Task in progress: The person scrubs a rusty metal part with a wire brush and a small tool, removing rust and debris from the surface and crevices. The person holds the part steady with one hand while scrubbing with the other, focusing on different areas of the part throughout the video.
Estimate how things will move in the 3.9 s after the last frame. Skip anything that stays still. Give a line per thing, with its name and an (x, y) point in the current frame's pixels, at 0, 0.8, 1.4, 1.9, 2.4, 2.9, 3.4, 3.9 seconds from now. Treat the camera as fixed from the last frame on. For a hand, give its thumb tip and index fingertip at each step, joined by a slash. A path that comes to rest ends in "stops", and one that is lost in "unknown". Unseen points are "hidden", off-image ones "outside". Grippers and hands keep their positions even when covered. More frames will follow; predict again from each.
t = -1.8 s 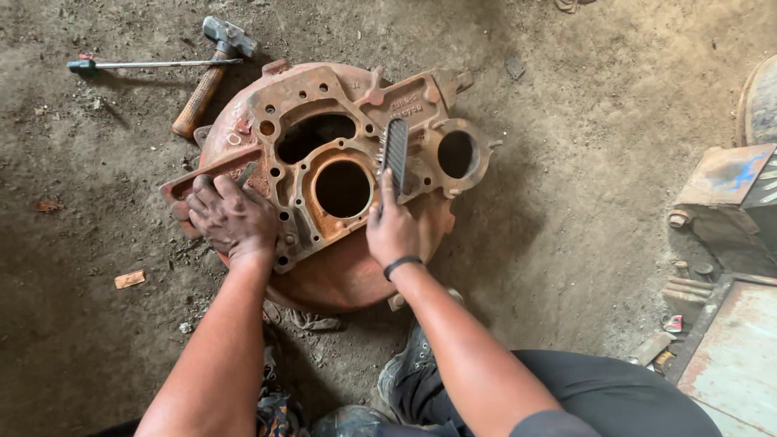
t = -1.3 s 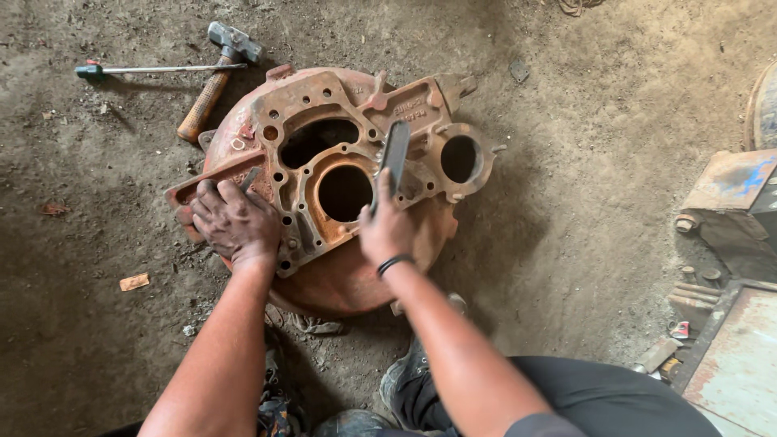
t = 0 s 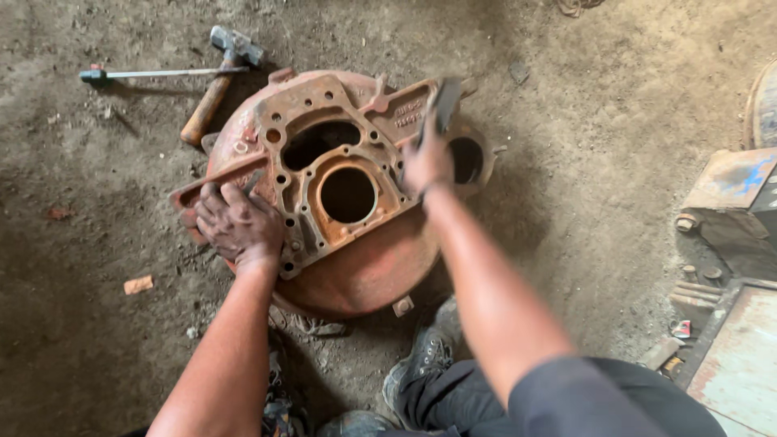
rusty red cast metal flywheel housing: (335, 192) (335, 205) (329, 197) (325, 189) (319, 189) (296, 206) (309, 194) (304, 195)
black wire brush: (439, 119) (479, 132) (473, 128) (419, 157) (412, 165) (395, 217) (476, 176) (470, 159)
small flat metal scraper blade: (251, 183) (244, 191) (358, 233) (253, 220) (147, 206) (267, 214) (380, 220) (387, 229)
left hand: (254, 194)/(232, 190) (245, 204)/(238, 201) (355, 237)/(338, 230) (182, 222)/(162, 256) (170, 205)/(151, 233) (136, 172)/(119, 192) (377, 242)/(350, 173) (366, 219)/(363, 196)
right hand: (407, 145)/(426, 116) (482, 171)/(500, 117) (466, 170)/(482, 157) (432, 187)/(443, 168) (422, 198)/(437, 182) (401, 247)/(418, 236) (476, 207)/(489, 171) (469, 199)/(471, 167)

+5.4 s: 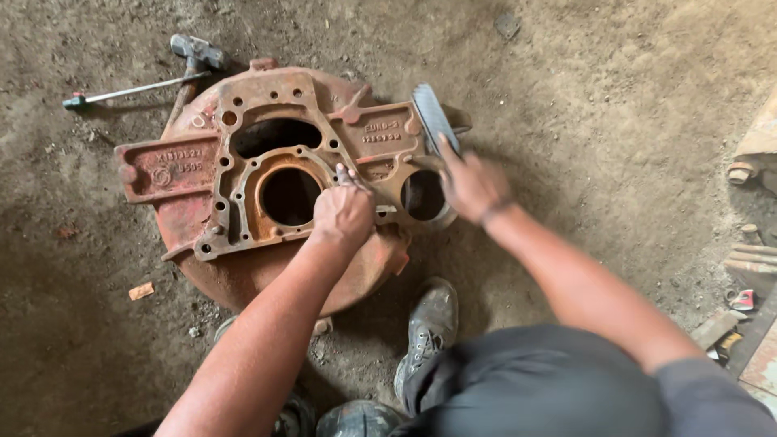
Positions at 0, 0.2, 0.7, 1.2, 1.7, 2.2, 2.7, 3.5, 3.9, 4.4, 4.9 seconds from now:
rusty red cast metal flywheel housing: (284, 192) (280, 195) (283, 195) (283, 195) (283, 199) (281, 196) (288, 201) (298, 205) stops
black wire brush: (439, 129) (428, 113) (425, 112) (430, 115) (426, 122) (446, 111) (452, 112) (384, 196) (358, 217) (344, 209) (325, 214)
small flat metal scraper blade: (381, 209) (375, 213) (377, 213) (377, 214) (375, 218) (375, 214) (380, 217) (356, 202) (403, 214) (412, 222) (439, 179)
left hand: (357, 209)/(351, 192) (353, 206)/(348, 186) (353, 204)/(346, 175) (363, 220)/(345, 168) (358, 214)/(345, 172) (358, 216)/(344, 171) (362, 222)/(347, 176) (359, 203)/(355, 191) (426, 204)/(423, 197) (417, 231)/(401, 218) (403, 205)/(388, 183)
right hand: (445, 178)/(442, 140) (432, 158)/(431, 121) (428, 158)/(427, 119) (435, 156)/(434, 119) (433, 164)/(431, 124) (443, 149)/(447, 111) (444, 147)/(452, 110) (401, 235)/(404, 189) (411, 243)/(408, 222) (419, 258)/(416, 254) (446, 190)/(443, 182)

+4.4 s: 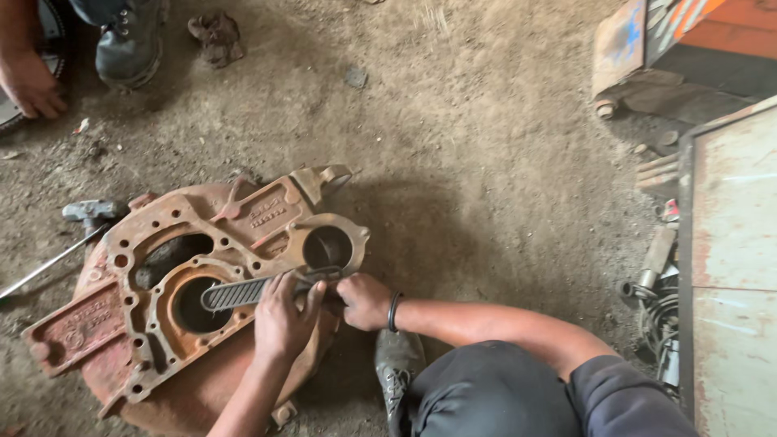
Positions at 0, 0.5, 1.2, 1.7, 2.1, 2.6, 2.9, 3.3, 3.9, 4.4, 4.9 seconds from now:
rusty red cast metal flywheel housing: (203, 302) (203, 302) (190, 301) (186, 302) stops
black wire brush: (251, 291) (235, 303) (285, 293) stops
small flat metal scraper blade: (313, 277) (334, 228) (326, 190) (323, 189) (315, 183) (316, 198) (315, 199) (324, 211) (305, 187) (330, 217) (340, 214)
left hand: (319, 284)/(303, 278) (303, 265)/(284, 252) (281, 257)/(217, 202) stops
right hand: (343, 305)/(341, 302) (343, 235)/(339, 229) (322, 184)/(337, 186) (318, 186)/(335, 186) (312, 184)/(329, 187) (315, 187)/(328, 190) (313, 185)/(326, 191) (321, 201)/(325, 202) (313, 180)/(320, 186) (320, 209)/(334, 210) (337, 211)/(338, 210)

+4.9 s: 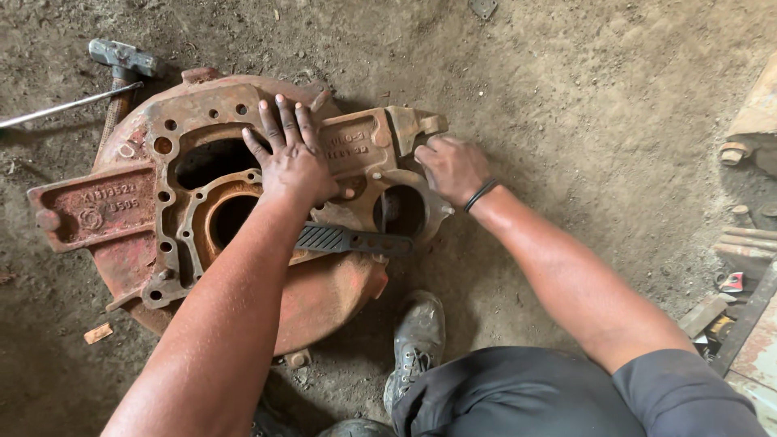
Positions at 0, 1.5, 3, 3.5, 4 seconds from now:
small flat metal scraper blade: (426, 168) (421, 141) (446, 96) stops
right hand: (424, 163)/(425, 163) (424, 134)/(427, 130) (426, 94)/(430, 97) (421, 93)/(423, 104) (429, 93)/(431, 100)

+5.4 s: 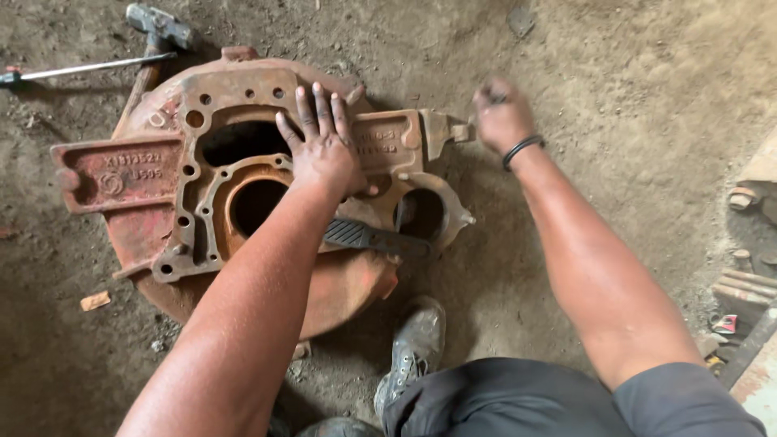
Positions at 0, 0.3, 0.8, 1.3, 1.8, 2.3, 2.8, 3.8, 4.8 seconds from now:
small flat metal scraper blade: (492, 98) (486, 92) (465, 114) (473, 117) (483, 122) (466, 134) (466, 140) (455, 145) (450, 154)
right hand: (473, 92)/(479, 94) (464, 90)/(468, 93) (462, 106)/(466, 106) (464, 106)/(464, 104) (467, 113)/(468, 123) (456, 119)/(462, 127) (451, 127)/(457, 135) (443, 134)/(454, 144) (448, 151)/(442, 151)

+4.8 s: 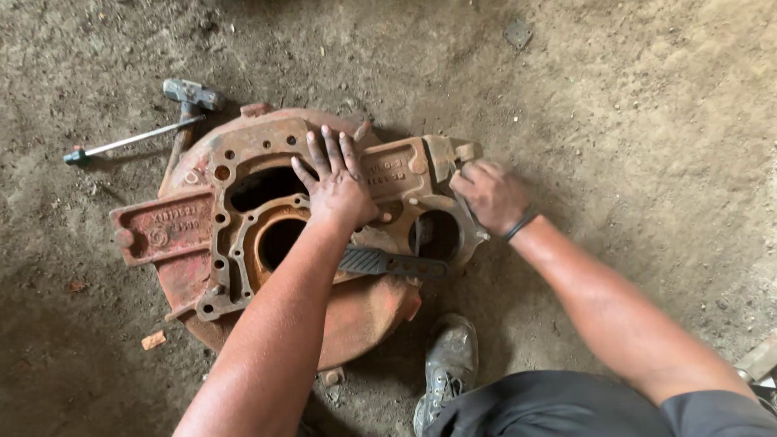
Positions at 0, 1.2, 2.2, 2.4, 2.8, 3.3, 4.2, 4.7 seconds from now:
small flat metal scraper blade: (464, 177) (467, 175) (461, 194) (472, 169) (460, 193) (478, 157) (457, 157) (467, 148)
right hand: (461, 174)/(456, 175) (459, 163)/(464, 163) (446, 179)/(452, 182) (455, 167)/(459, 168) (451, 183)/(459, 187) (463, 152)/(468, 155) (451, 152)/(454, 155) (456, 139)/(456, 148)

